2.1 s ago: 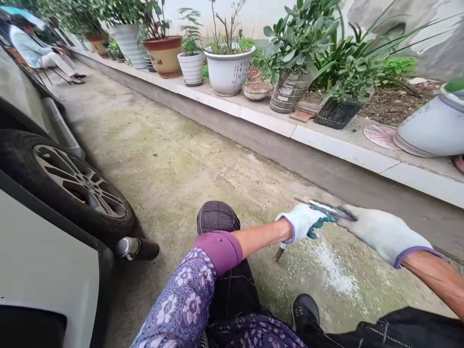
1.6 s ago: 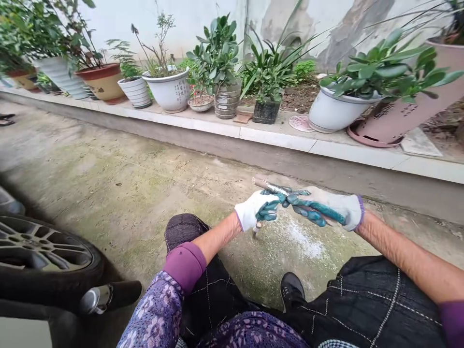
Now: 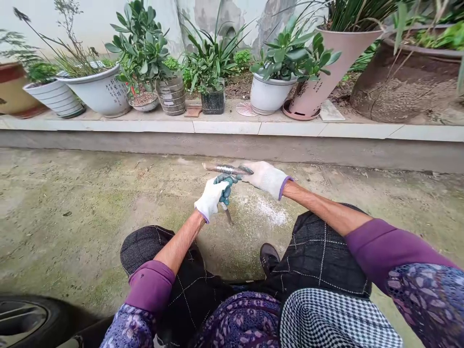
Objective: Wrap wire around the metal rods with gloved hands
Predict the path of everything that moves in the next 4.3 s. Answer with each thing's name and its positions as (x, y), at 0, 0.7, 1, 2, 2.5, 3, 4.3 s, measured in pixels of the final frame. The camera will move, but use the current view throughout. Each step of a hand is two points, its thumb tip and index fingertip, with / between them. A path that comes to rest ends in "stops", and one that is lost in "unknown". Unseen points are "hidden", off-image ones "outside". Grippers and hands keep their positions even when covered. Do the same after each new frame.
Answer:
thick rod wrapped with silver wire: (229, 169) (224, 177) (227, 173) (241, 199) (226, 168) (242, 211) hidden
thin rod wrapped with silver wire: (228, 215) (205, 239) (212, 231) (226, 222) (233, 217) (214, 226) (229, 223)
left hand: (232, 182)/(234, 182) (233, 184)/(229, 184) (230, 180)/(225, 184) unknown
right hand: (238, 176)/(240, 175) (227, 186)/(240, 195) (235, 181)/(233, 176) (246, 200)/(252, 200) (234, 174)/(239, 176) (240, 206)/(248, 205) unknown

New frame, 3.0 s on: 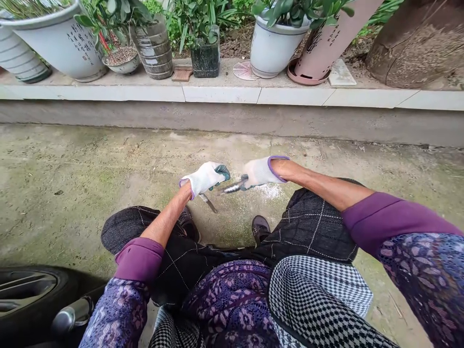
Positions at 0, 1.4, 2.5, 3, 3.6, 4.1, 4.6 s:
thick rod wrapped with silver wire: (236, 187) hidden (224, 160) (225, 166) (230, 145) (234, 142) (242, 183)
thin rod wrapped with silver wire: (207, 202) (222, 198) (212, 204) (207, 216) (210, 211) (214, 209) (212, 213)
left hand: (227, 167)/(225, 169) (227, 178)/(228, 176) (228, 170)/(230, 170) (227, 177)/(231, 174) (230, 159)/(233, 160) (231, 167)/(234, 166) (231, 187)/(232, 186)

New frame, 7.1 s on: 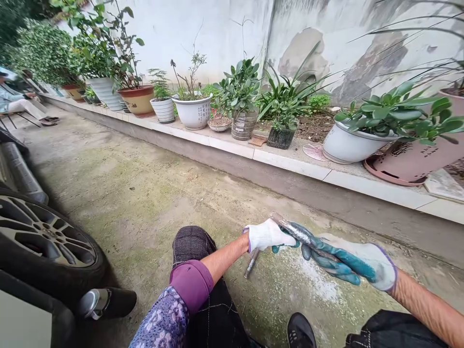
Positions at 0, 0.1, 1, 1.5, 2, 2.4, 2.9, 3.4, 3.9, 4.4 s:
thick rod wrapped with silver wire: (302, 238) (304, 240) (290, 201) (297, 254) (297, 212) (297, 231) (295, 229) (297, 208) (293, 221) (290, 231)
thin rod wrapped with silver wire: hidden (251, 266) (265, 259) (271, 261) (273, 256) (274, 254) (272, 252) (276, 260) (275, 257) (273, 254)
right hand: (312, 243)/(306, 260) (314, 243)/(307, 261) (302, 214)/(305, 216) (311, 256)/(313, 263) (305, 222)/(313, 225) (307, 242)/(309, 249) (301, 237)/(307, 238) (306, 220)/(303, 223) unknown

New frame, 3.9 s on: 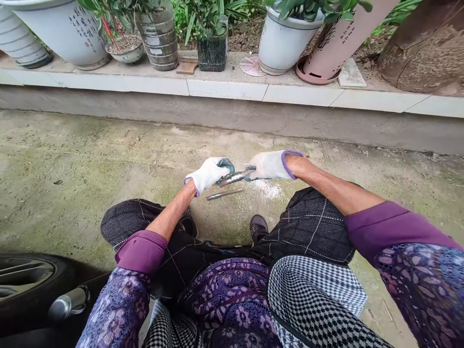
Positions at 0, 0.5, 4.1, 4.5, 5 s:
thick rod wrapped with silver wire: (234, 155) (235, 164) (229, 148) (215, 137) (215, 157)
left hand: (229, 172)/(233, 172) (225, 169)/(229, 167) (232, 162)/(232, 163) (223, 140)/(222, 143) (214, 135)/(216, 148)

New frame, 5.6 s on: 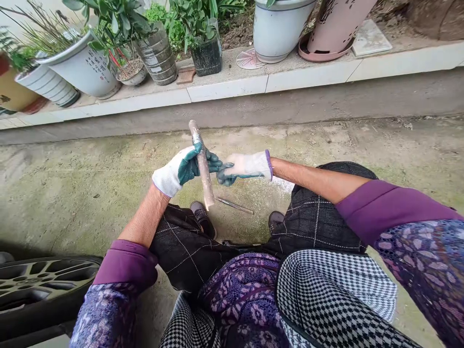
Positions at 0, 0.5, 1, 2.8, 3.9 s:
thick rod wrapped with silver wire: (202, 164) (204, 174) (211, 170) (211, 149) (182, 155)
thin rod wrapped with silver wire: (235, 206) (249, 202) (259, 201) (241, 199) (230, 208)
left hand: (203, 144)/(208, 155) (215, 172)/(218, 169) (210, 177)/(206, 178) (214, 161)/(214, 159) (180, 163)/(181, 162)
right hand: (220, 182)/(221, 182) (234, 160)/(231, 165) (230, 160)/(232, 166) (226, 167)/(223, 171) (220, 173)/(216, 178)

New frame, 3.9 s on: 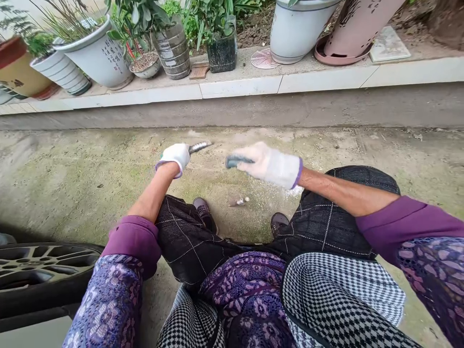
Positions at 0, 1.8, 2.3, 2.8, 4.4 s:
thick rod wrapped with silver wire: (191, 149) (230, 185) (215, 149) (224, 173) (231, 165)
thin rod wrapped with silver wire: (240, 202) (249, 201) (242, 196) (251, 194) (237, 197)
left hand: (188, 156)/(189, 156) (226, 185)/(222, 184) (217, 158)/(215, 158) (225, 178)/(221, 178) (225, 173)/(227, 173)
right hand: (232, 166)/(227, 172) (246, 153)/(243, 156) (235, 171)/(232, 177) (244, 154)/(242, 158) (233, 192)/(231, 188)

